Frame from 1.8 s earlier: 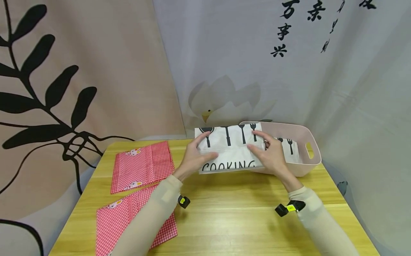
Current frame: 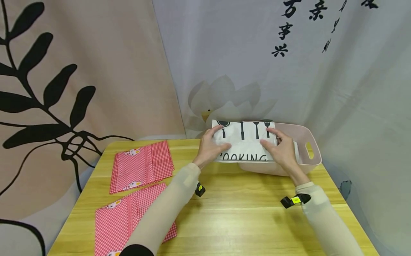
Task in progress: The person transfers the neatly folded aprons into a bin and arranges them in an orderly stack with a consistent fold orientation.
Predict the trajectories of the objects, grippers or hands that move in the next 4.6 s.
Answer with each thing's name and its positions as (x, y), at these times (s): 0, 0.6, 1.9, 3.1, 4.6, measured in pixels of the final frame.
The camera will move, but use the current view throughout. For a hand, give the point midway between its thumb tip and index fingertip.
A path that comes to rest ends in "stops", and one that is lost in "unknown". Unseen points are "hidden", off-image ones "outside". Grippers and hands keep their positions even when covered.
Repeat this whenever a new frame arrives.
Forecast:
folded white apron with black utensil print: (244, 142) (247, 140) (253, 138) (268, 140) (272, 151)
left hand: (222, 135) (226, 133) (233, 130) (248, 133) (254, 141)
right hand: (260, 134) (264, 133) (269, 132) (286, 134) (289, 143)

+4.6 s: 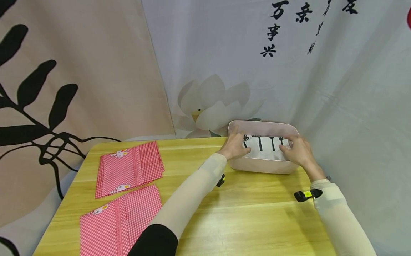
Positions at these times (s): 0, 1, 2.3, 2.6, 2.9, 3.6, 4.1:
left hand: (244, 140) (246, 136) (229, 143) (221, 144) (212, 145) unknown
right hand: (278, 141) (275, 135) (256, 140) (251, 139) (244, 140) (229, 145) (217, 151)

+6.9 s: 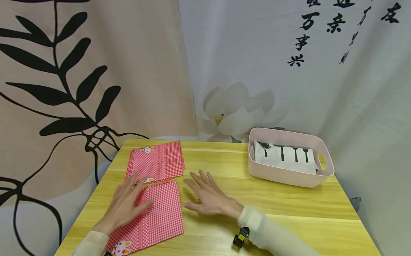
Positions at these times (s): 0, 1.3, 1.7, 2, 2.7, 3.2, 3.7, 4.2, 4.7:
folded red gingham apron: (147, 218) (147, 218) (147, 218) (151, 215) (150, 209) (151, 210) (168, 199) (178, 193) (184, 190)
left hand: (147, 187) (130, 202) (126, 209) (128, 211) (131, 209) (137, 204) (147, 194) (158, 189) (166, 189)

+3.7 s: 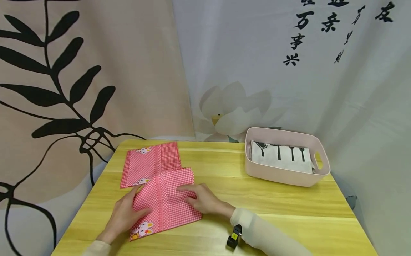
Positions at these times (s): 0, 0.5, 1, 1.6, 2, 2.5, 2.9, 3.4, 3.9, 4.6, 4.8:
folded red gingham apron: (163, 203) (175, 195) (186, 193) (196, 184) (205, 181) (213, 174) (219, 170) (225, 166) (231, 163) stops
left hand: (144, 195) (155, 190) (163, 190) (172, 181) (180, 178) (189, 171) (194, 166) (200, 161) (207, 157) (209, 156) (210, 155)
right hand: (176, 194) (188, 188) (198, 184) (210, 177) (219, 174) (227, 168) (234, 165) (239, 161) (246, 158) (249, 157) (249, 157)

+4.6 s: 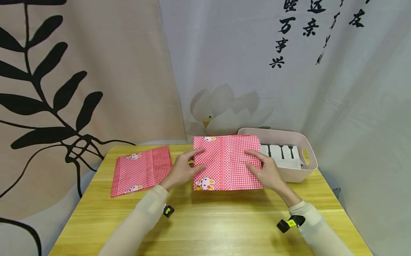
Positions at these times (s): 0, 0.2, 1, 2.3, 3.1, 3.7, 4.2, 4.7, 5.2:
folded red gingham apron: (227, 163) (227, 162) (227, 160) (243, 148) (255, 146) (261, 145) (266, 145) (270, 144) (271, 144)
left hand: (203, 157) (203, 157) (203, 154) (218, 141) (230, 138) (235, 136) (239, 134) (242, 134) (244, 135)
right hand: (241, 157) (242, 157) (241, 154) (257, 142) (270, 141) (276, 140) (281, 141) (284, 140) (285, 141)

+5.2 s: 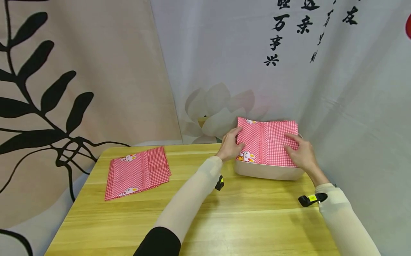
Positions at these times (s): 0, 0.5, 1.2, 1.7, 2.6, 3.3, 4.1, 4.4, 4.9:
left hand: (240, 134) (243, 133) (241, 141) (240, 149) (250, 146) (243, 146) (230, 150) (225, 150) (215, 151)
right hand: (280, 139) (282, 138) (281, 145) (279, 147) (275, 143) (269, 144) (255, 147) (250, 147) (240, 147)

